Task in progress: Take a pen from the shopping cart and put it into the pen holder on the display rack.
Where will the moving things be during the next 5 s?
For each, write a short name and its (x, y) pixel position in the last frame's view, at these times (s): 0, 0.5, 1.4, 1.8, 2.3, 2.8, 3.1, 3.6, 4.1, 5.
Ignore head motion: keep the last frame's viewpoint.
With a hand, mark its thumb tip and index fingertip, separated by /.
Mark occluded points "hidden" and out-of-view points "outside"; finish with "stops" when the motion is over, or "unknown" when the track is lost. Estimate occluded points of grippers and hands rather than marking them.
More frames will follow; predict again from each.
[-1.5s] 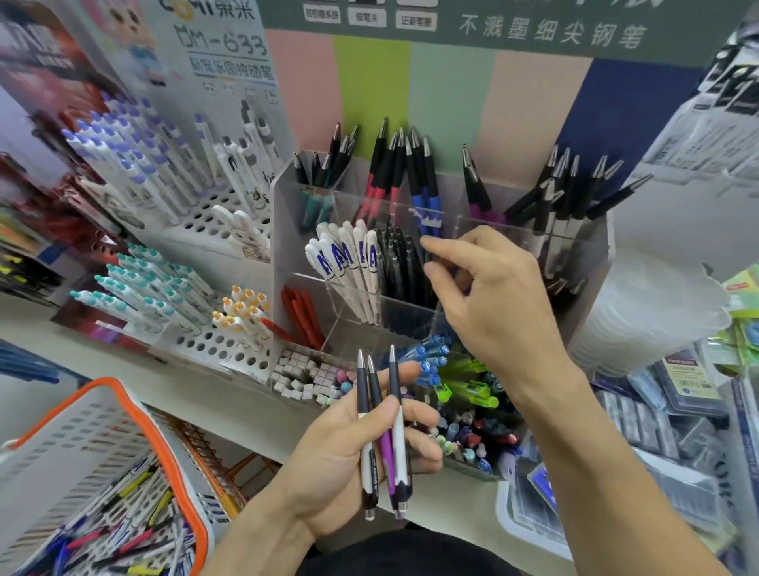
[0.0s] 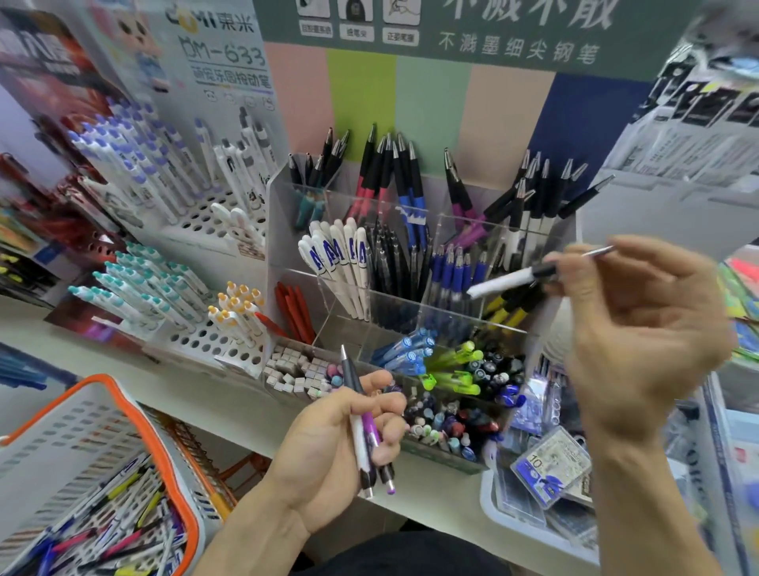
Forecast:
purple pen with black grip: (371, 430) (401, 390) (428, 389) (554, 172) (480, 227) (480, 227) (480, 227) hidden hidden hidden
white pen with black grip: (357, 423) (379, 411) (393, 404) (393, 391) (399, 362) (431, 363) (436, 356) (598, 199) hidden hidden
left hand: (385, 405)/(396, 377) (396, 366)/(427, 386) (429, 393)/(441, 386) (404, 389)/(424, 370) (399, 373)/(431, 357) (421, 391)/(421, 373) (424, 377)/(424, 363) (471, 238)/(470, 201) (490, 211)/(526, 163) (451, 113)/(431, 127)
right hand: (564, 254)/(610, 238) (587, 165)/(598, 143) (448, 345)/(462, 315) (596, 150)/(656, 125) (504, 191)/(509, 165) (453, 329)/(469, 303) (460, 332)/(487, 302) (624, 165)/(663, 137) (513, 211)/(574, 156) (565, 167)/(579, 153)

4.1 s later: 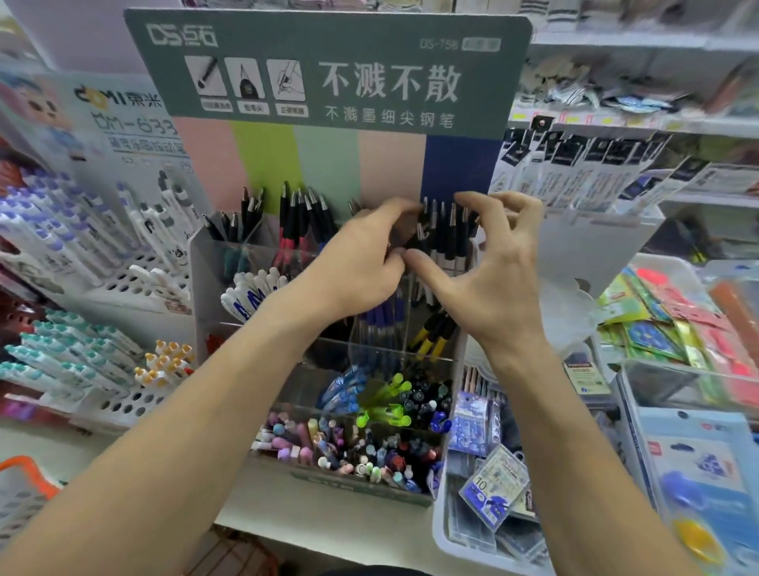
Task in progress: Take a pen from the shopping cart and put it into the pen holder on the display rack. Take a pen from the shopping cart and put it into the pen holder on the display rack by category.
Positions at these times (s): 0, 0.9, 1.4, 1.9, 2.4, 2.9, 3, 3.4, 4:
left hand: (395, 251)/(421, 207) (340, 172)/(328, 184) (111, 451)/(119, 462) outside outside outside outside outside outside
right hand: (411, 250)/(458, 199) (439, 212)/(448, 200) (124, 482)/(118, 482) outside outside/(143, 554) outside outside outside outside

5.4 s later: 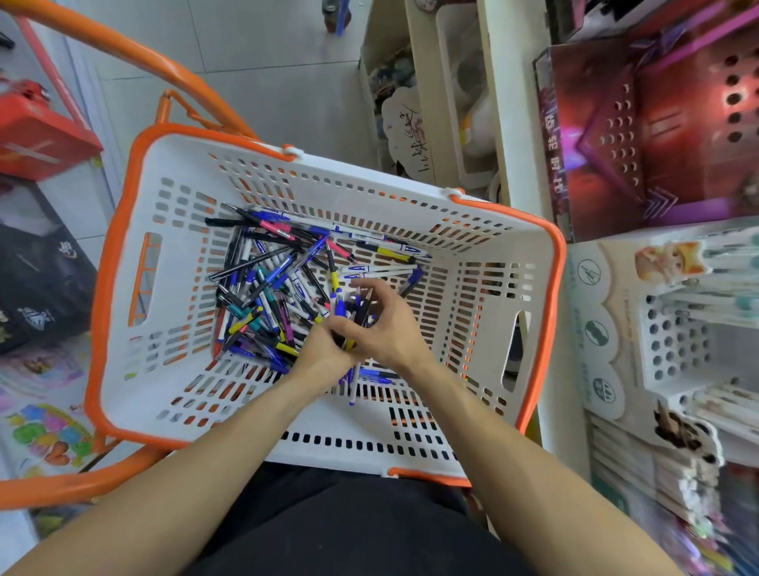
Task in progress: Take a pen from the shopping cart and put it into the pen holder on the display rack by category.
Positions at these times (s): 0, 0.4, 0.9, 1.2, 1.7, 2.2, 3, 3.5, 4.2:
bunch of assorted pens: (352, 333) (348, 359) (464, 433) outside outside outside outside outside outside
white capped pen with blue clip: hidden hidden (472, 446) outside outside outside outside outside outside
left hand: (366, 348)/(367, 329) (369, 376)/(365, 348) (498, 443)/(496, 441) outside outside outside outside outside outside
right hand: (331, 316)/(351, 286) (338, 328)/(345, 297) (482, 413)/(499, 363) (609, 553)/(627, 511) outside outside outside outside outside

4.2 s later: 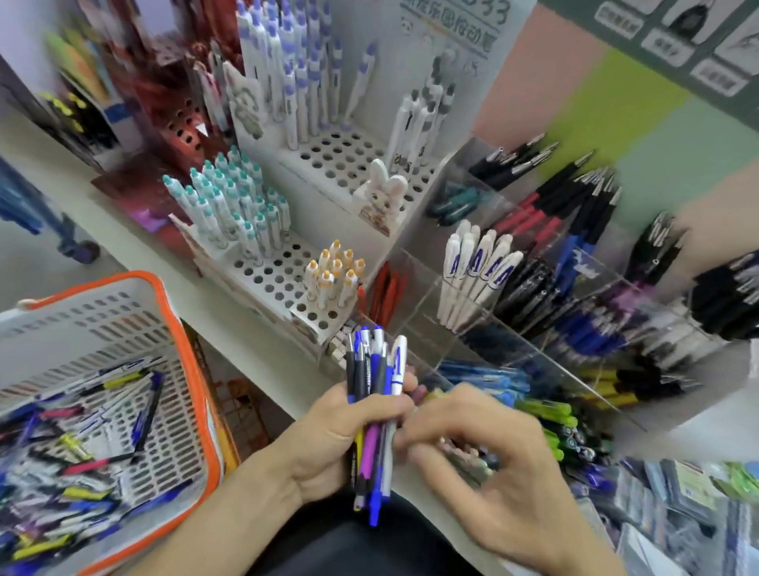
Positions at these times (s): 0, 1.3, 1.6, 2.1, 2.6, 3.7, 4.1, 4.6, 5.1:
bunch of assorted pens: (374, 418) (414, 391) (416, 391) (447, 437) (442, 437) (444, 435) (452, 440) (442, 425) (436, 403)
magenta pen with black grip: (371, 433) (425, 401) (417, 402) (443, 446) (433, 449) (449, 427) (458, 434) (440, 427) (436, 403)
white capped pen with blue clip: (394, 410) (425, 356) (423, 378) (456, 450) (453, 445) (461, 447) (467, 453) (457, 425) (447, 389)
white capped pen with blue clip: hidden (451, 386) (435, 380) (489, 419) (483, 419) hidden hidden hidden hidden
blue retractable pen: hidden hidden hidden (454, 389) (447, 389) (443, 397) (460, 399) (485, 387) (419, 401)
left hand: (415, 411)/(423, 396) (439, 355)/(457, 358) (454, 374)/(459, 354) (498, 444)/(506, 445) (490, 449)/(509, 437) (495, 445)/(492, 441) (499, 454)/(495, 454) (487, 409)/(493, 416) (482, 403)/(482, 381)
right hand: (417, 436)/(408, 437) (463, 429)/(480, 422) (443, 465)/(443, 451) (481, 346)/(464, 345) (680, 278)/(661, 267) (482, 368)/(480, 321) (480, 335)/(465, 345) (556, 388)/(536, 382) (449, 452)/(455, 459)

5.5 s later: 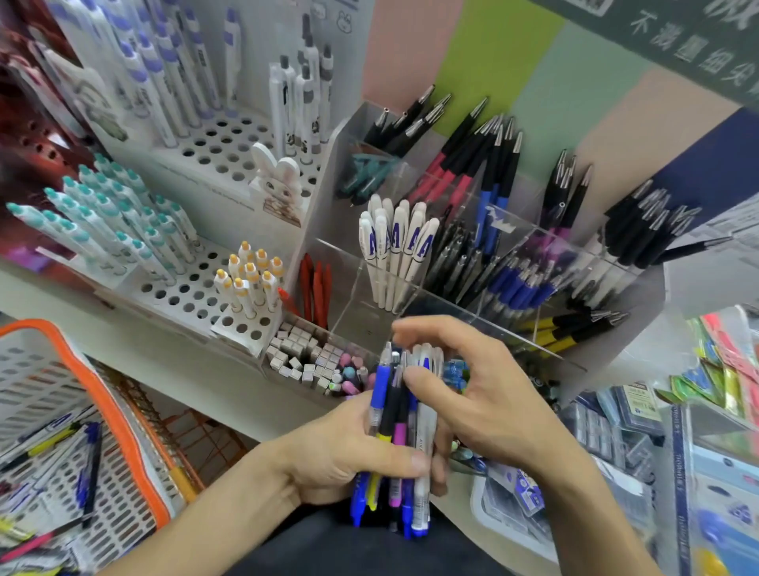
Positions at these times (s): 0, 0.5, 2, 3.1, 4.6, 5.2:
bunch of assorted pens: (396, 437) (399, 439) (398, 438) (382, 421) (348, 370) (343, 323)
white capped pen with blue clip: (423, 439) (428, 451) (430, 443) (410, 417) (363, 355) (356, 293)
white capped pen with blue clip: hidden hidden (445, 430) (456, 409) (392, 349) (414, 257)
blue retractable pen: (409, 457) (411, 424) (415, 427) (400, 410) (375, 356) (367, 299)
blue retractable pen: (371, 433) (374, 436) (371, 430) (355, 418) (328, 373) (325, 330)
left hand: (433, 459)/(448, 441) (442, 457)/(451, 453) (438, 440)/(471, 453) (418, 423)/(438, 417) (392, 365)/(404, 347) (378, 302)/(388, 307)
right hand: (408, 366)/(391, 331) (413, 339)/(408, 327) (404, 383)/(408, 326) (460, 379)/(478, 316) (391, 320)/(406, 273) (422, 237)/(444, 215)

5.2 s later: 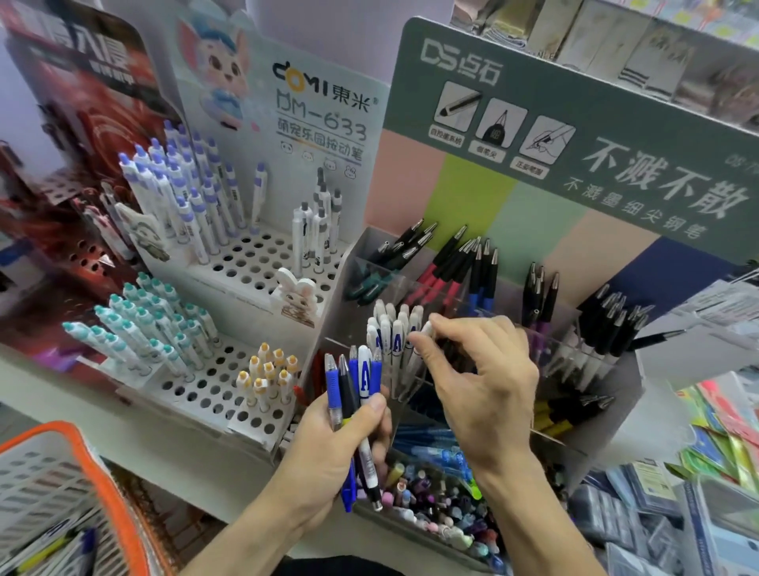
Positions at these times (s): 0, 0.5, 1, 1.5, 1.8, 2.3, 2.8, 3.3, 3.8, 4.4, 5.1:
bunch of assorted pens: (355, 422) (362, 393) (391, 405) (373, 411) (367, 417) (396, 432) (406, 436) (418, 445) (435, 457) (412, 432) (431, 450)
white capped pen with blue clip: (365, 392) (388, 368) (421, 376) (498, 312) (424, 357) hidden hidden hidden hidden hidden hidden
blue retractable pen: (376, 398) (383, 394) (390, 391) (397, 387) (389, 391) (425, 402) (522, 392) (518, 384) hidden hidden hidden
blue retractable pen: hidden hidden hidden (377, 379) (371, 384) (412, 394) (425, 408) (445, 411) (477, 420) (599, 384) (519, 383)
blue retractable pen: (339, 430) (347, 393) (381, 404) (362, 411) (358, 417) (382, 429) (394, 435) (401, 441) (420, 451) (404, 431) (424, 445)
left hand: (386, 401)/(394, 403) (399, 372)/(410, 364) (432, 401)/(444, 375) (404, 380)/(407, 402) (398, 376)/(411, 399) (433, 400)/(436, 407) (445, 414)/(443, 404) (458, 424)/(444, 409) (480, 433)/(479, 427) (445, 386)/(435, 419) (464, 407)/(478, 437)
right hand: (420, 338)/(438, 320) (418, 336)/(424, 306) (422, 357)/(430, 332) (524, 295)/(561, 275) (429, 346)/(435, 328) (444, 358)/(448, 328) (581, 365)/(577, 350) (519, 385)/(527, 372) (503, 397)/(507, 370) (640, 375)/(682, 356) (522, 388)/(528, 370)

